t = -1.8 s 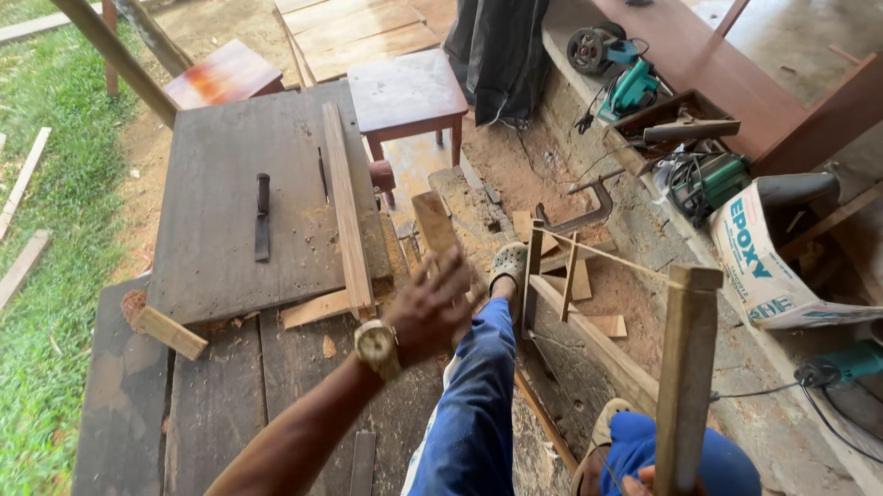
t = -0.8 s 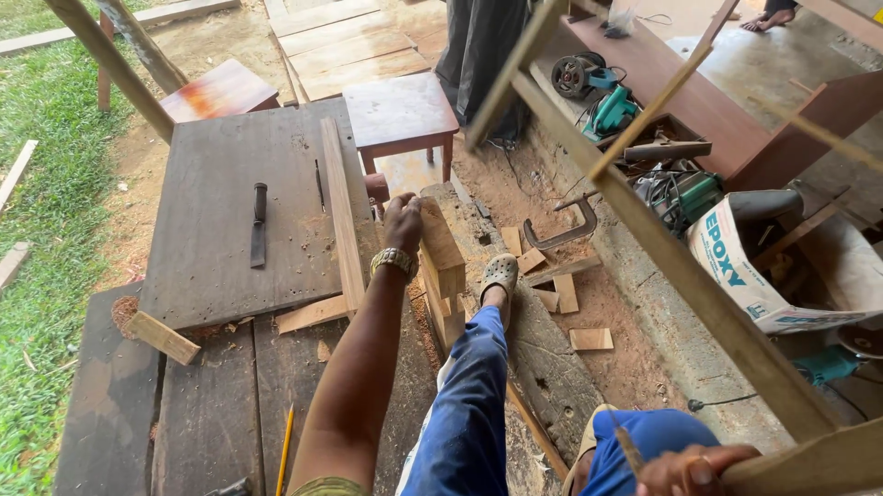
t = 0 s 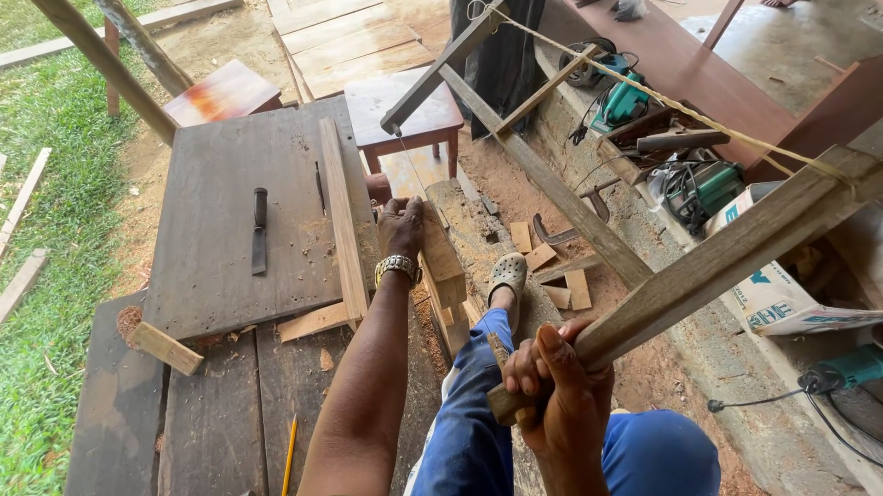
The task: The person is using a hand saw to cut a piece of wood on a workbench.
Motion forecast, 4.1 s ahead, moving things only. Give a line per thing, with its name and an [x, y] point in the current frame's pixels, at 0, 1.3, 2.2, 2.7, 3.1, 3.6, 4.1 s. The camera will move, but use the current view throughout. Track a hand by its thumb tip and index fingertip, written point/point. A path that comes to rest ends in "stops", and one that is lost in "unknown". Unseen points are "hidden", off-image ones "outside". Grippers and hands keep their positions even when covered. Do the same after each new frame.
wooden frame bow saw: [559, 196] [565, 213] [554, 208] [564, 219] [543, 202] [560, 217] [543, 201]
left hand: [417, 197]/[417, 206] [417, 196]/[418, 203] [417, 196]/[416, 204] [416, 197]/[417, 206] [415, 197]/[415, 206] [416, 200]/[418, 207] [422, 243]/[406, 220]
right hand: [550, 335]/[562, 335] [584, 397]/[596, 394] [572, 373]/[581, 379] [584, 414]/[594, 415] [550, 353]/[563, 358] [573, 398]/[588, 403] [538, 343]/[563, 307]

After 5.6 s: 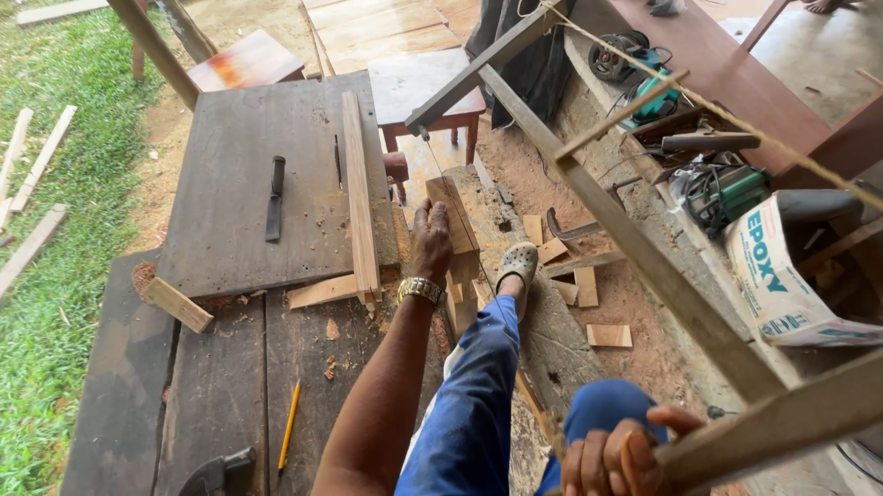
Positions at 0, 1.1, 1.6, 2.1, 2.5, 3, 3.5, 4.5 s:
wooden frame bow saw: [618, 223] [605, 227] [567, 186] [609, 221] [581, 191] [596, 209] [610, 228] [601, 213]
right hand: [646, 485]/[651, 448] [600, 410]/[623, 387] [563, 326]/[577, 316] [593, 443]/[606, 431] [577, 345]/[593, 333] [597, 395]/[618, 377] [627, 450]/[635, 442] [600, 411]/[615, 405]

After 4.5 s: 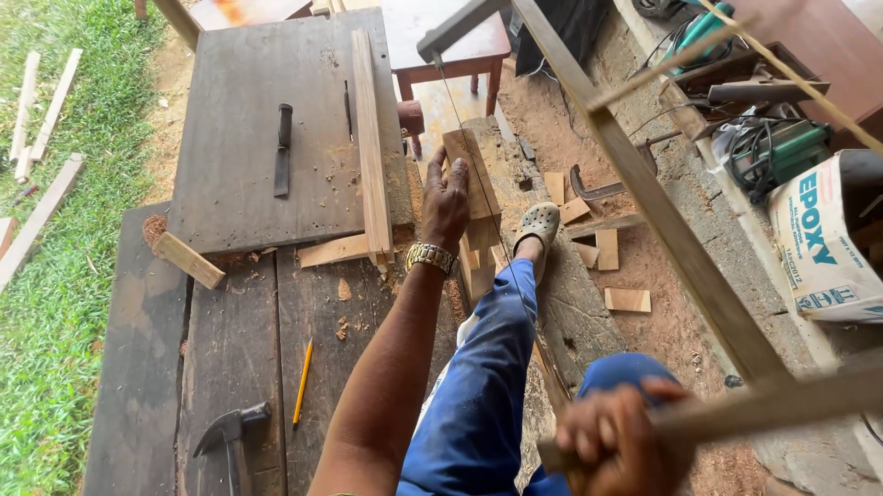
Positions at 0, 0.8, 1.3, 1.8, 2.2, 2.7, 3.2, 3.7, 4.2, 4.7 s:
wooden frame bow saw: [648, 183] [641, 189] [650, 205] [625, 162] [656, 215] [630, 177] [636, 189] [661, 226] [627, 184] [649, 198]
right hand: [629, 402]/[646, 395] [618, 390]/[638, 386] [658, 440]/[662, 422] [594, 332]/[614, 324] [650, 459]/[640, 473] [610, 356]/[632, 344] [615, 379]/[626, 374] [661, 463]/[645, 475] [608, 368]/[628, 356] [633, 413]/[641, 411]

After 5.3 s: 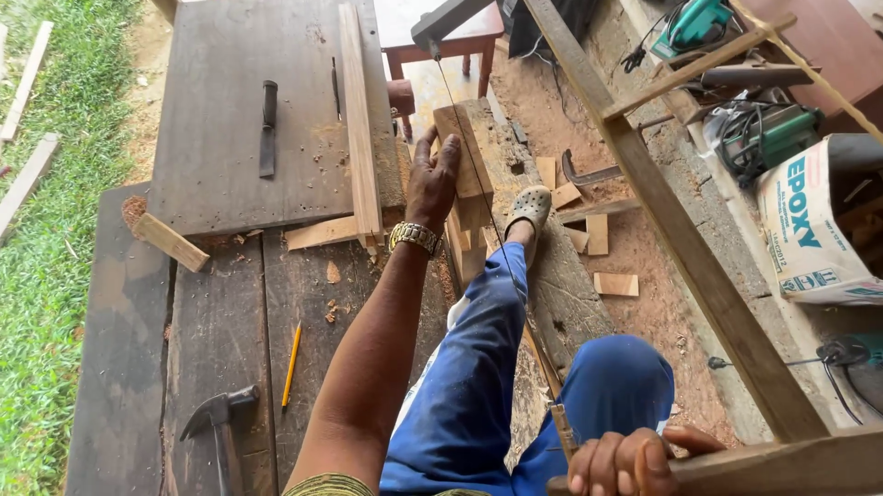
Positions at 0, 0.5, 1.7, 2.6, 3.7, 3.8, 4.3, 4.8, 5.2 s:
wooden frame bow saw: [660, 201] [638, 167] [637, 175] [629, 151] [662, 196] [665, 197] [634, 155] [683, 198] [687, 219]
right hand: [650, 447]/[635, 467] [616, 367]/[636, 350] [608, 370]/[632, 355] [601, 337]/[620, 326] [638, 425]/[665, 406] [643, 440]/[668, 414] [605, 341]/[626, 332] [670, 458]/[692, 432] [668, 484]/[690, 461]

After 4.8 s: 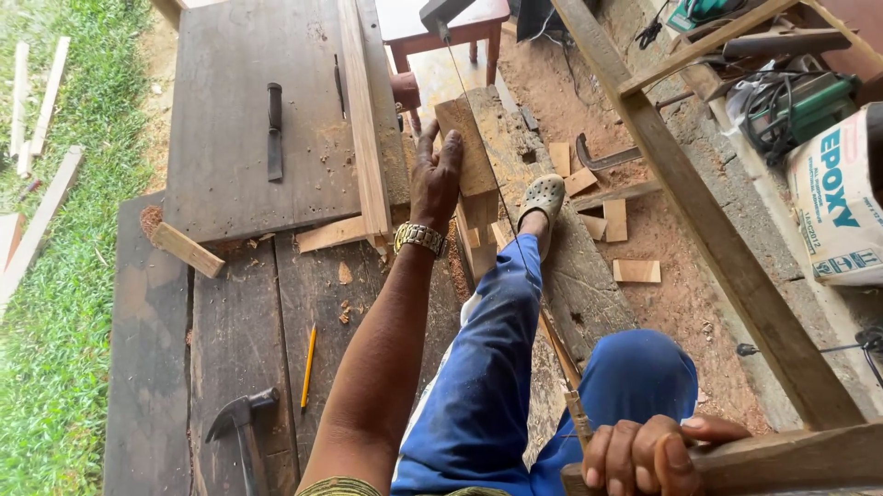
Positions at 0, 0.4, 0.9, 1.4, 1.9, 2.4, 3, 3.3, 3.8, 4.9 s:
wooden frame bow saw: [683, 176] [688, 198] [669, 176] [660, 185] [653, 179] [664, 189] [619, 136] [624, 140] [669, 205] [620, 142]
left hand: [452, 135]/[434, 117] [449, 132]/[433, 115] [444, 128]/[432, 99] [444, 118]/[444, 95] [445, 118]/[442, 94] [455, 116]/[451, 92] [451, 117]/[446, 94] stops
right hand: [675, 445]/[698, 418] [674, 471]/[697, 447] [665, 449]/[689, 426] [655, 455]/[676, 427] [658, 455]/[695, 391] [683, 428]/[674, 428] [619, 316]/[603, 342] [625, 326]/[617, 346] [685, 458]/[673, 470] [616, 322]/[606, 348]

